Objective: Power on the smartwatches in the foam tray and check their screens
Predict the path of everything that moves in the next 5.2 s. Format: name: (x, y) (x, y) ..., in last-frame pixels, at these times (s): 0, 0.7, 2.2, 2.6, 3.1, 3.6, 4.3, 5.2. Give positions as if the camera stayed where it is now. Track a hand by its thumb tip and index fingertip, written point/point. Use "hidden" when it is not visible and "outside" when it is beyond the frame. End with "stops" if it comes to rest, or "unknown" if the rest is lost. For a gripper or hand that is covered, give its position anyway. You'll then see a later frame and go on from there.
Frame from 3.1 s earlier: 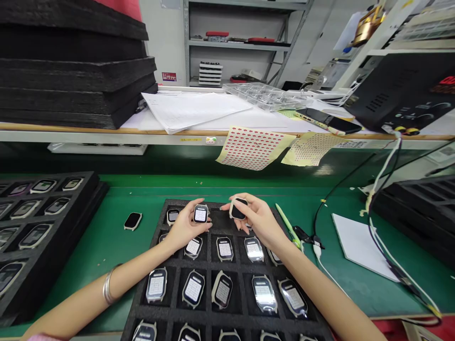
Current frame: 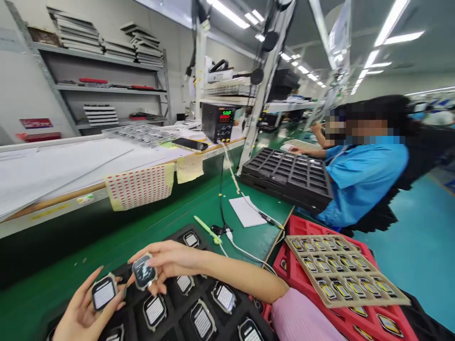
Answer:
silver smartwatch: (144, 271) (138, 265) (143, 266) (140, 262) (139, 264) stops
left hand: (120, 287)/(103, 266) (113, 287)/(107, 262) (113, 286)/(109, 265) (113, 288)/(109, 264) (111, 288)/(109, 263) (112, 287)/(108, 263) (111, 291)/(108, 261) (104, 290)/(108, 265)
right hand: (150, 266)/(131, 262) (137, 264)/(126, 248) (150, 260)/(132, 254) (146, 258)/(129, 252) (144, 259)/(130, 253) (144, 260)/(130, 254) (139, 259)/(127, 248) (136, 267)/(125, 249)

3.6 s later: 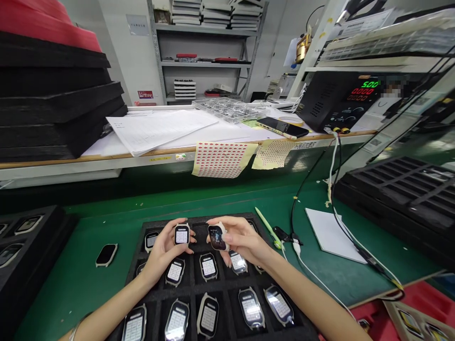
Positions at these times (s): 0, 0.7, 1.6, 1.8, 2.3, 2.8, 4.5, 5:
silver smartwatch: (182, 235) (181, 233) (182, 234) (182, 234) (182, 237) (175, 244) hidden hidden
left hand: (189, 240)/(187, 219) (188, 242)/(187, 218) (183, 238)/(186, 220) (185, 234)/(187, 220) (183, 236)/(186, 223) (177, 247)/(181, 228) unknown
right hand: (223, 236)/(209, 223) (213, 231)/(202, 215) (211, 236)/(202, 216) (211, 231)/(203, 217) (212, 233)/(203, 215) (217, 245)/(207, 220) unknown

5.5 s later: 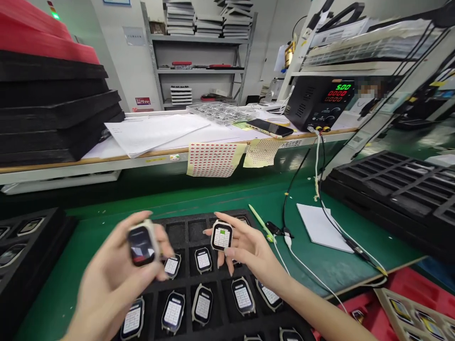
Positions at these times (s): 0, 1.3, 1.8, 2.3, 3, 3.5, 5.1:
silver smartwatch: (141, 244) (180, 241) (181, 243) (181, 246) (183, 244) (171, 214) (170, 231)
silver smartwatch: (222, 236) (218, 243) (217, 241) (218, 245) (217, 248) (197, 221) (191, 226)
silver smartwatch: (149, 238) (149, 238) (149, 238) (149, 238) (149, 238) hidden (170, 208)
left hand: (155, 260)/(145, 218) (187, 241)/(190, 220) (191, 257)/(190, 222) (195, 253)/(192, 223) (195, 249)/(191, 219) (182, 221)/(174, 195) (163, 226)/(162, 202)
right hand: (225, 249)/(218, 212) (221, 251)/(213, 219) (221, 250)/(213, 216) (223, 246)/(211, 223) (218, 258)/(210, 225) (197, 233)/(193, 213) unknown

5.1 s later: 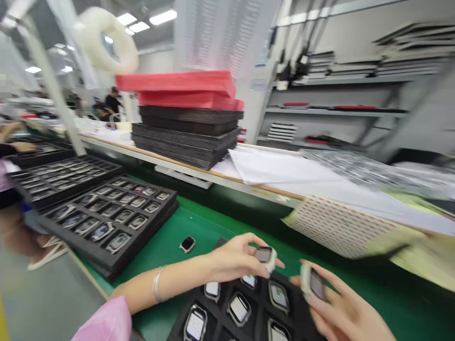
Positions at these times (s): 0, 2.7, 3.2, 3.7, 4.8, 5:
silver smartwatch: (265, 257) hidden hidden (166, 310) (273, 265) (275, 266)
silver smartwatch: hidden hidden hidden (317, 308) (343, 289) (343, 291)

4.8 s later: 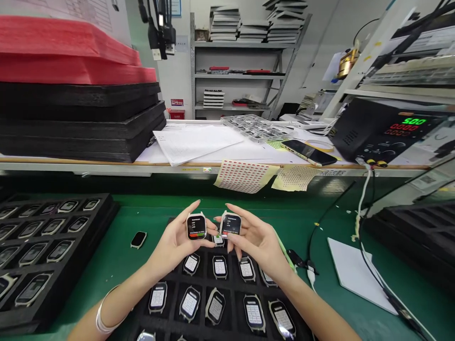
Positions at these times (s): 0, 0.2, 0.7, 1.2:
left hand: (208, 235)/(203, 199) (210, 232)/(203, 199) (205, 222)/(206, 203) (208, 233)/(204, 202)
right hand: (231, 233)/(227, 203) (232, 232)/(227, 204) (234, 232)/(225, 211) (228, 250)/(228, 210)

